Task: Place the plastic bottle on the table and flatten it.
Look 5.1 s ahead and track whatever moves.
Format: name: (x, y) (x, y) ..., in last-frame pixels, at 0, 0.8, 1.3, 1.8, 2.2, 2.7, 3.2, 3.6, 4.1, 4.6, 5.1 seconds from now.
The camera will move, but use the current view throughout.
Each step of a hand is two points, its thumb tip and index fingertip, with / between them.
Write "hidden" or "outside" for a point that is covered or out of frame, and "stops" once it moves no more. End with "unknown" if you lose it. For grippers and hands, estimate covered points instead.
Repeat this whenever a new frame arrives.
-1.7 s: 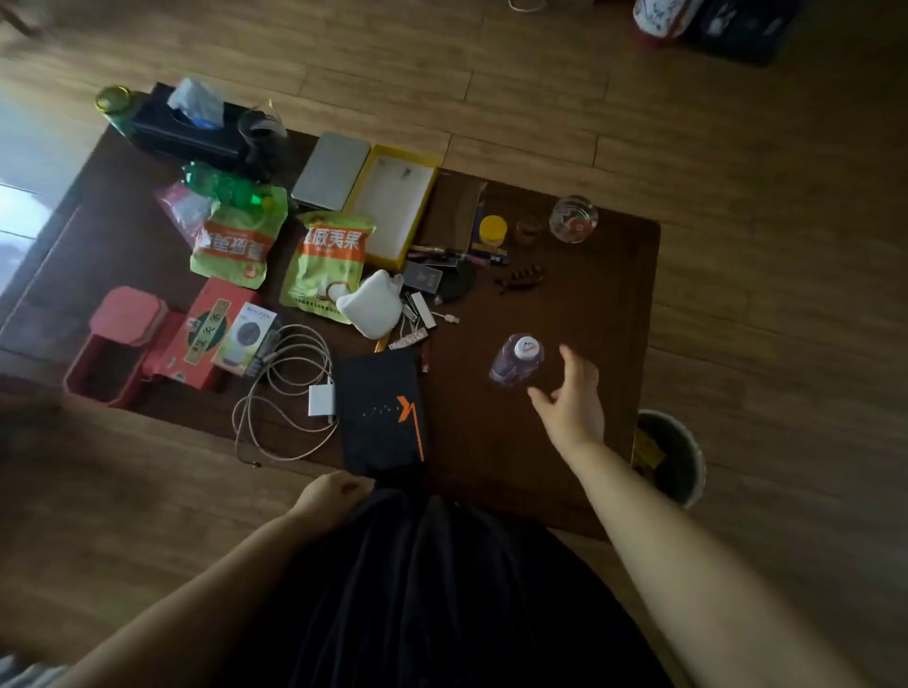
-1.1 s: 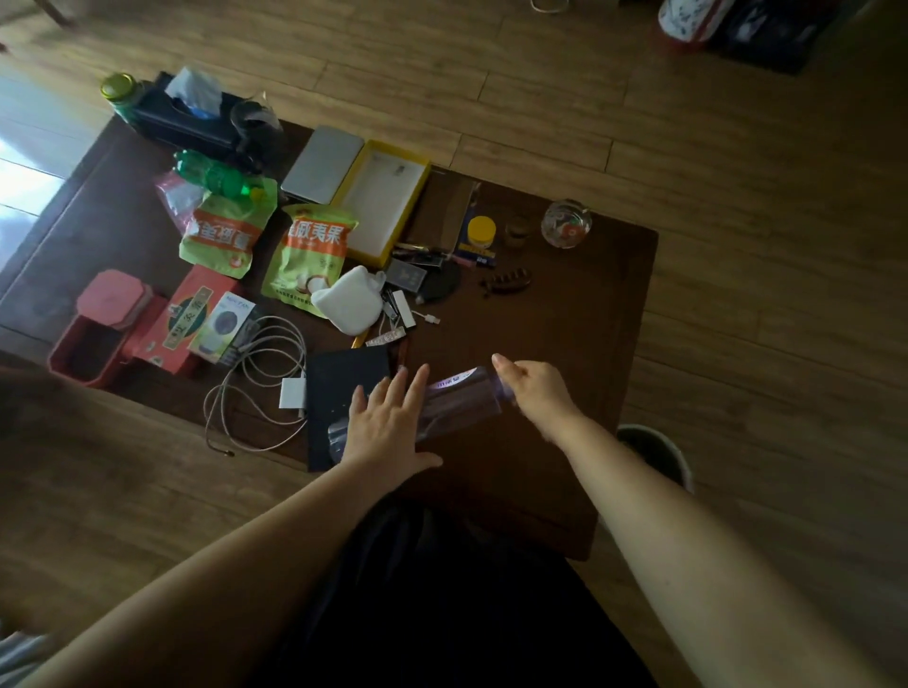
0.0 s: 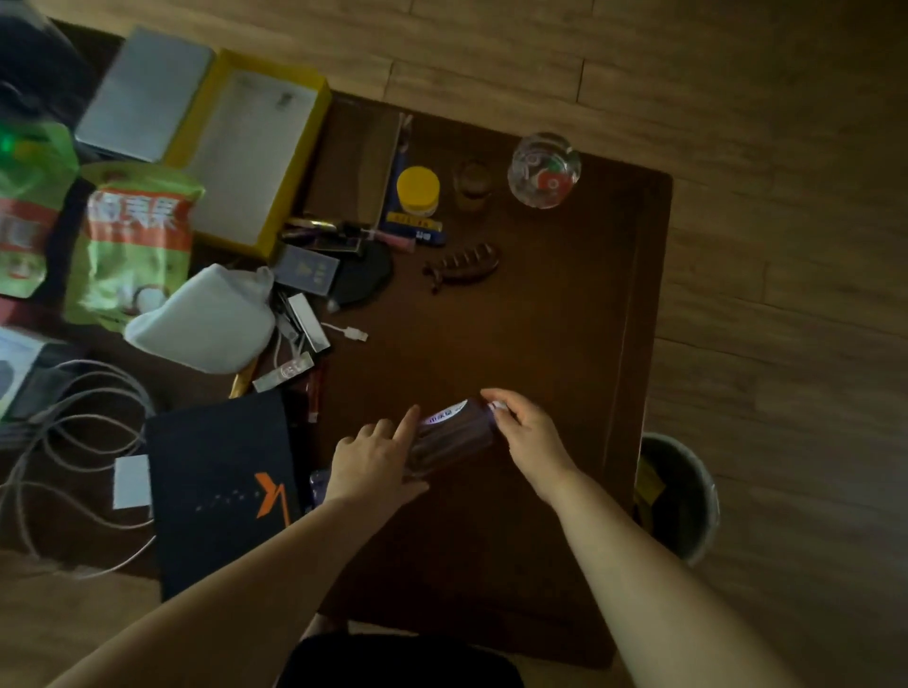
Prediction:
clear purple-tinted plastic bottle: (423, 447) (424, 457) (412, 442) (432, 449) (437, 434) (439, 447) (441, 449) (444, 443) (435, 447) stops
small white bottle cap: (498, 409) (434, 324) (434, 324) (434, 324) (434, 324) (434, 324) (434, 324) (434, 324) (529, 462) (485, 433) hidden
left hand: (432, 474)/(415, 392) (451, 473)/(414, 405) (402, 437)/(390, 404) (420, 465)/(422, 404) (417, 458)/(417, 418) (428, 466)/(429, 393) (455, 404)/(440, 356) (458, 414)/(456, 367) (457, 415)/(459, 377) stops
right hand: (495, 405)/(477, 391) (425, 401)/(427, 390) (426, 399)/(422, 378) (426, 389)/(421, 364) (365, 388)/(376, 362) (438, 365)/(440, 349) (464, 407)/(456, 362) (467, 369)/(463, 349) (536, 480)/(546, 449) (506, 415)/(503, 441) (508, 400)/(505, 429)

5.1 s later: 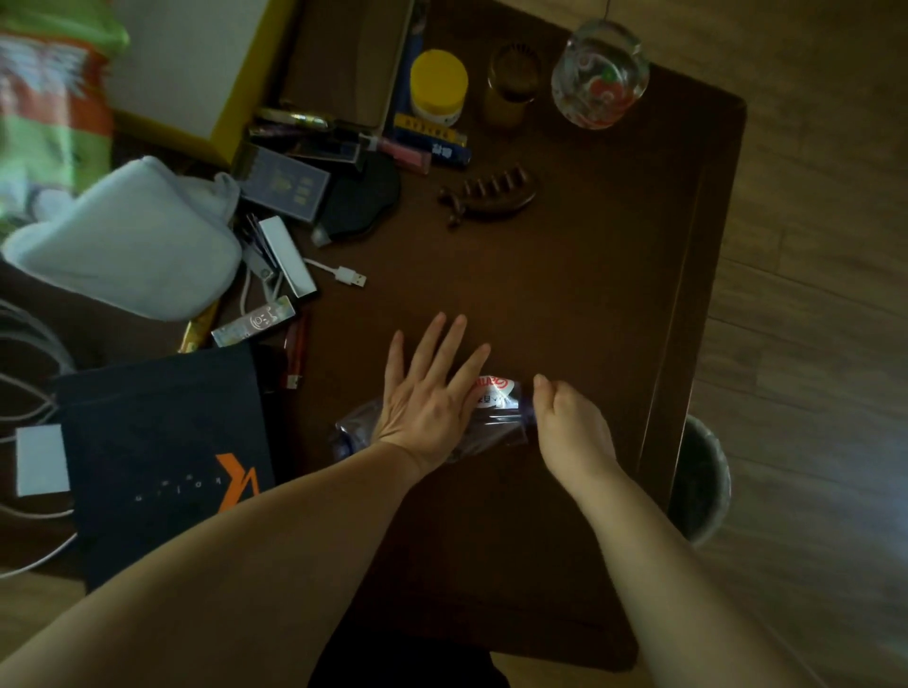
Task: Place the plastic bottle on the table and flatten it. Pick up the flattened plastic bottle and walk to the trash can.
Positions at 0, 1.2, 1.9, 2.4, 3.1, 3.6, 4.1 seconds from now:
clear purple-tinted plastic bottle: (443, 420) (448, 426) (494, 539) outside outside outside outside
small white bottle cap: hidden (551, 433) outside hidden hidden hidden hidden
left hand: (477, 384)/(476, 345) (421, 418)/(421, 374) outside/(233, 634) outside outside outside outside
right hand: (539, 370)/(530, 404) (549, 407)/(555, 371) (574, 601)/(603, 586) outside outside outside outside

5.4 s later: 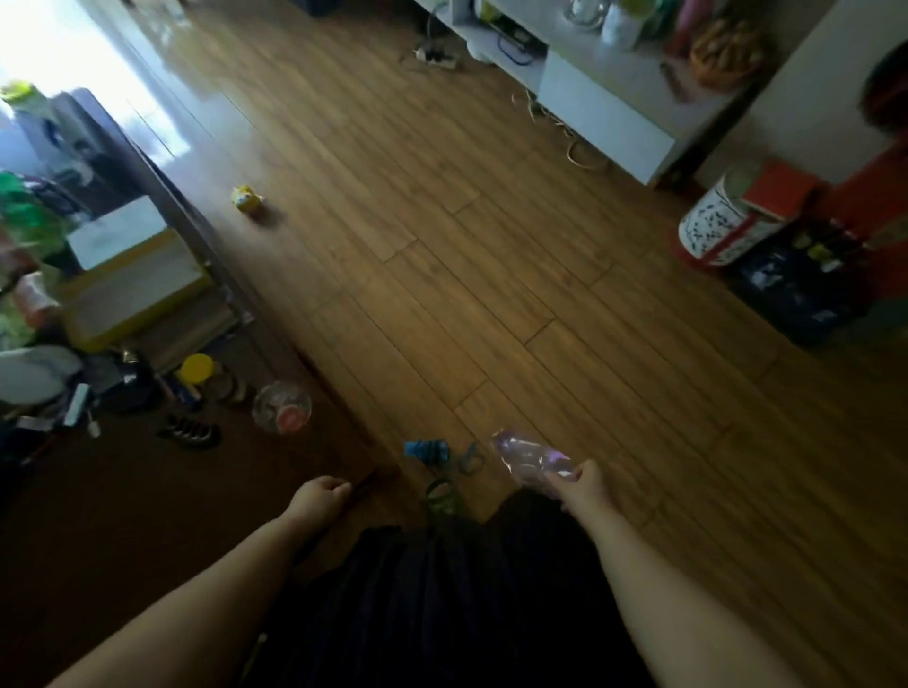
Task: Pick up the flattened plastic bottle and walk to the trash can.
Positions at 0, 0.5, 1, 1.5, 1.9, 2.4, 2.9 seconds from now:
clear purple-tinted plastic bottle: (532, 461) (520, 256) (469, 124) (422, 7) outside outside outside
left hand: (351, 485)/(349, 487) (384, 302)/(382, 315) (370, 156)/(370, 172) outside/(299, 14) outside outside outside
right hand: (541, 475)/(570, 479) (533, 251)/(552, 250) (482, 125)/(495, 133) (432, 11)/(445, 13) outside outside outside

